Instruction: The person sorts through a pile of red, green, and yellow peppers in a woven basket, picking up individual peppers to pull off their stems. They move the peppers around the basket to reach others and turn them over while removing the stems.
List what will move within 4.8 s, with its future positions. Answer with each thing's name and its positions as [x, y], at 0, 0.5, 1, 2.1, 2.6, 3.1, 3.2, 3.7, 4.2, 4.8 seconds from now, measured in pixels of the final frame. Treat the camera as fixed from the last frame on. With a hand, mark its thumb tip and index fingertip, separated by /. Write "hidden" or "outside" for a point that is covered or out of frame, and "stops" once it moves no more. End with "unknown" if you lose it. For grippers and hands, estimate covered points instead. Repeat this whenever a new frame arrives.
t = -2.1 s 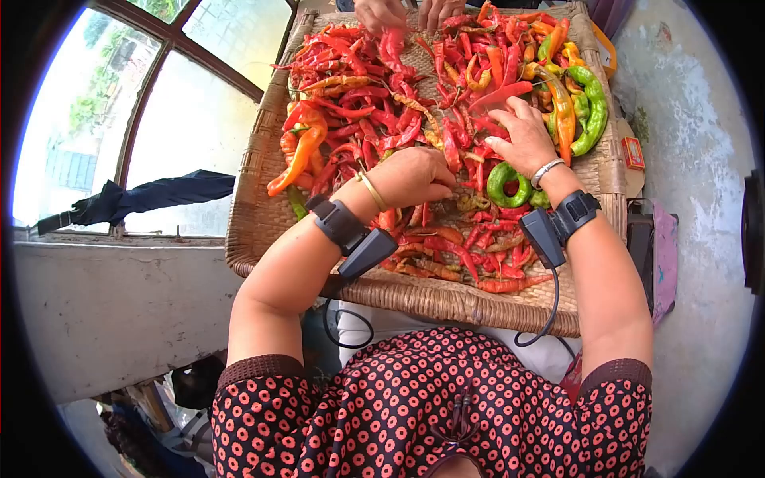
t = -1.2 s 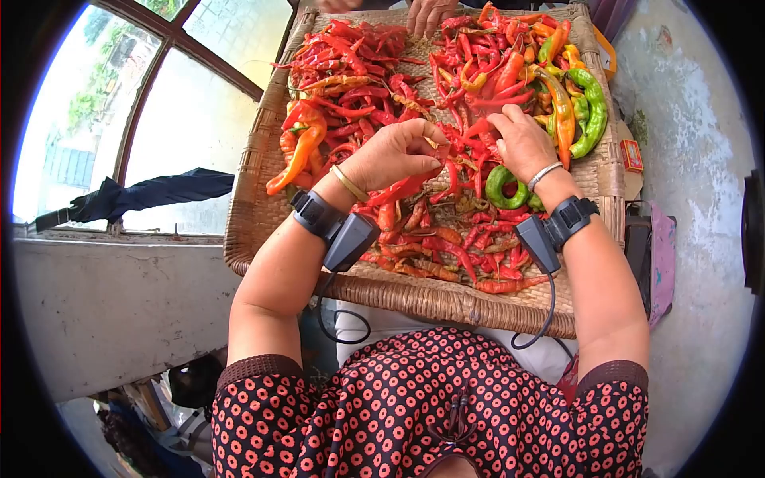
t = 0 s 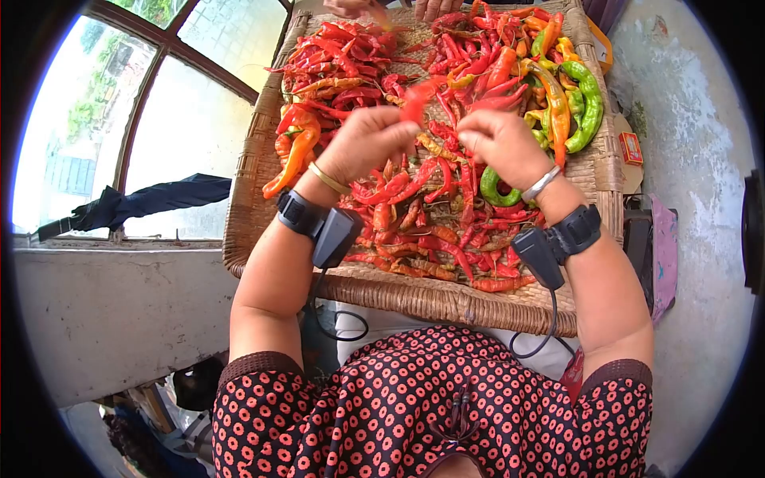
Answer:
broad red pepper: [418, 98] [385, 83] stops
small red pepper: hidden [424, 170] [444, 168] [389, 131] [389, 131] hidden hidden hidden hidden hidden
slender red pepper: hidden hidden hidden [419, 187] [425, 184] [440, 146] [441, 132] [417, 97] stops
curved orange-red pepper: [382, 216] [382, 216] [382, 216] [382, 216] [382, 216] [382, 216] [382, 216] [380, 205] [423, 151] [418, 150]
left hand: [414, 128]/[420, 133] [422, 178]/[416, 171] [449, 189]/[442, 193] [395, 196]/[390, 185] [429, 187]/[423, 185] [404, 169]/[409, 167] [406, 155]/[411, 151] [377, 181]/[381, 169] [404, 137]/[403, 132] [397, 140]/[399, 144]
right hand: [463, 129]/[461, 132] [460, 185]/[462, 171] [453, 147]/[453, 149] [456, 160]/[455, 156] [434, 172]/[432, 165] [462, 126]/[457, 127] [467, 118]/[458, 110] [451, 150]/[445, 145] [425, 173]/[417, 167] [461, 136]/[454, 134]

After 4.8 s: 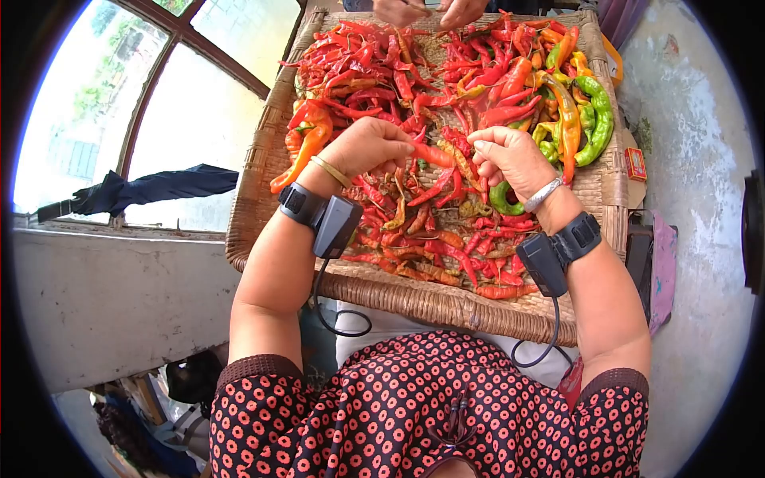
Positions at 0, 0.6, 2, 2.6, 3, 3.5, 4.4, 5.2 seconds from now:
large curved orange pepper: [306, 152] [306, 152] hidden hidden hidden [325, 164] [352, 166] [352, 166]
curved orange-red pepper: [432, 154] [439, 93] stops
left hand: [411, 143]/[413, 147] [418, 201]/[417, 189] [375, 104]/[371, 89] [345, 102]/[337, 71] [361, 111]/[369, 95] [405, 154]/[411, 143] [433, 226]/[419, 215] [433, 216]/[417, 220]
right hand: [476, 143]/[468, 141] [465, 170]/[461, 165] [464, 186]/[461, 184] [463, 188]/[463, 188] [462, 190]/[462, 190] [465, 188]/[462, 189] [478, 154]/[468, 144] [497, 133]/[489, 128]

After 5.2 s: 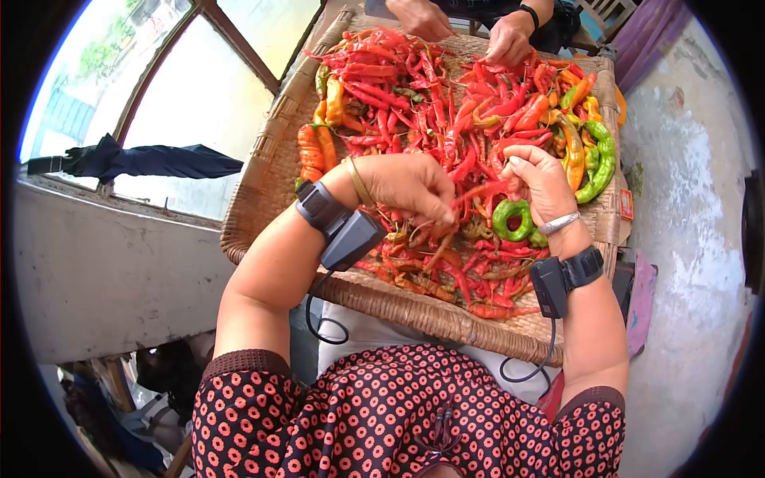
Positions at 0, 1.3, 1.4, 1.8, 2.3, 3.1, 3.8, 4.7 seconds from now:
large curved orange pepper: [360, 168] [360, 168] [360, 168] [367, 176] [419, 208] [606, 109] [565, 125] [559, 202]
left hand: [448, 229]/[430, 230] [400, 126]/[388, 126] [389, 146]/[376, 141] [373, 176]/[373, 161] [442, 211]/[434, 194] [449, 148]/[449, 148] [447, 164]/[449, 164] [448, 204]/[453, 197]
right hand: [513, 159]/[506, 153] [480, 182]/[473, 187] [474, 191]/[468, 194] [475, 194]/[468, 195] [452, 217]/[442, 193] [603, 123]/[595, 117] [547, 146]/[540, 139] [570, 223]/[574, 225]

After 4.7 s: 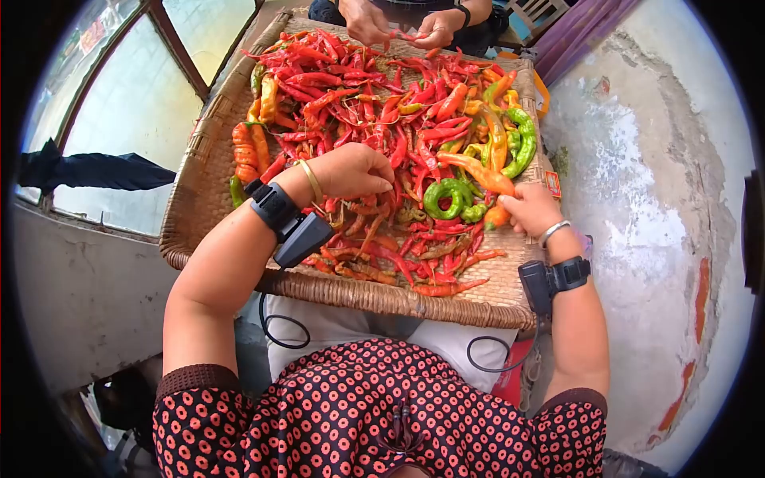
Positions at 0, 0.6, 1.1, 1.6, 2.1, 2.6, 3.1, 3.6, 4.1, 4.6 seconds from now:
bright red pepper: hidden [397, 150] [417, 173] [419, 142] [393, 80] [368, 73] [368, 73] hidden hidden hidden
narrow red pepper: hidden hidden hidden hidden hidden [381, 153] [422, 179] [359, 80] stops
wrinkled red pepper: hidden hidden hidden hidden hidden hidden hidden hidden [389, 163] [406, 162]
left hand: [382, 188]/[386, 182] [375, 162]/[379, 146] [394, 185]/[400, 178] [406, 156]/[412, 133] [385, 102]/[388, 103] [376, 167]/[379, 152] [417, 158]/[410, 163] [367, 108]/[368, 104] [382, 172]/[381, 160] [395, 183]/[390, 169]
right hand: [501, 197]/[505, 199] [427, 186]/[423, 164] [439, 158]/[434, 152] [443, 157]/[435, 151] [432, 163]/[427, 147] [425, 164]/[428, 159] [412, 173]/[418, 181] [417, 168]/[409, 162] [411, 178]/[407, 163] [423, 160]/[421, 155]

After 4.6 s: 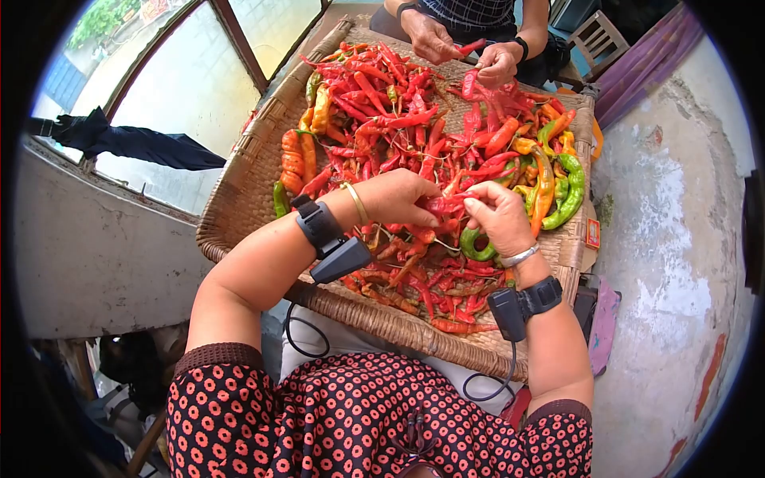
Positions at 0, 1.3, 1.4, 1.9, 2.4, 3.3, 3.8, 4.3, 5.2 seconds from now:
long orange-red pepper: hidden [455, 202] [454, 203] [452, 147] [453, 131] [475, 132] [485, 133] stops
left hand: [433, 223]/[431, 206] [434, 224]/[433, 211] [439, 225]/[434, 218] [451, 181]/[456, 173] [446, 169]/[450, 176] [418, 212]/[405, 219] [430, 209]/[444, 188] [438, 214]/[447, 198] [424, 184]/[431, 175]
right hand: [464, 204]/[463, 198] [480, 198]/[477, 192] [482, 197]/[479, 190] [444, 222]/[440, 191] [430, 234]/[428, 236] [473, 190]/[464, 189] [441, 247]/[436, 232] [480, 185]/[471, 198] [484, 186]/[472, 191]

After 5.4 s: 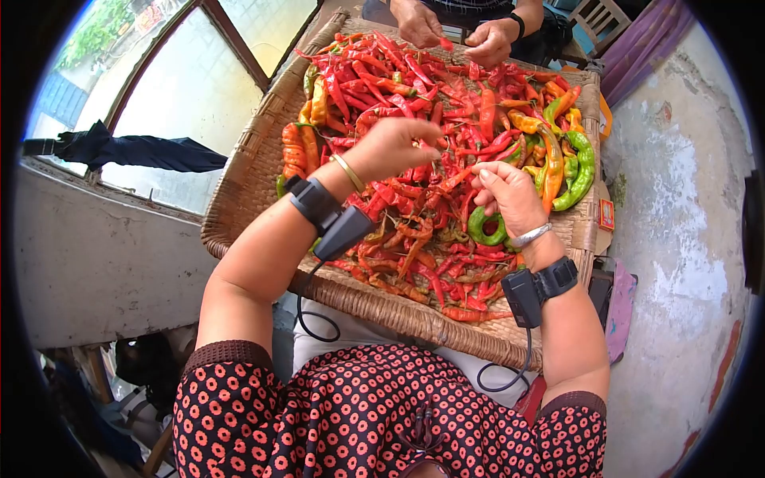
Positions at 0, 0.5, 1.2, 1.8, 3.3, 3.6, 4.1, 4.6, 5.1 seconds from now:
straight red pepper: hidden [430, 146] [430, 150] [446, 90] [420, 87] stops
short red pepper: hidden hidden hidden hidden [472, 164] [481, 175] [483, 142] [477, 133] hidden
plump orange-red pepper: hidden hidden hidden hidden hidden hidden hidden [444, 198] [473, 203]
left hand: [436, 160]/[440, 135] [438, 220]/[455, 200] [430, 174]/[414, 159] [446, 109]/[446, 112] [468, 165]/[462, 172] [467, 162]/[465, 167] [465, 159]/[464, 164] [429, 204]/[423, 201] [461, 187]/[460, 186]
right hand: [483, 171]/[472, 171] [487, 166]/[478, 167] [479, 177]/[472, 177] [471, 186]/[464, 185] [470, 179]/[468, 174] [472, 180]/[470, 179] [491, 163]/[483, 153] [454, 200]/[455, 184] [479, 168]/[473, 162]

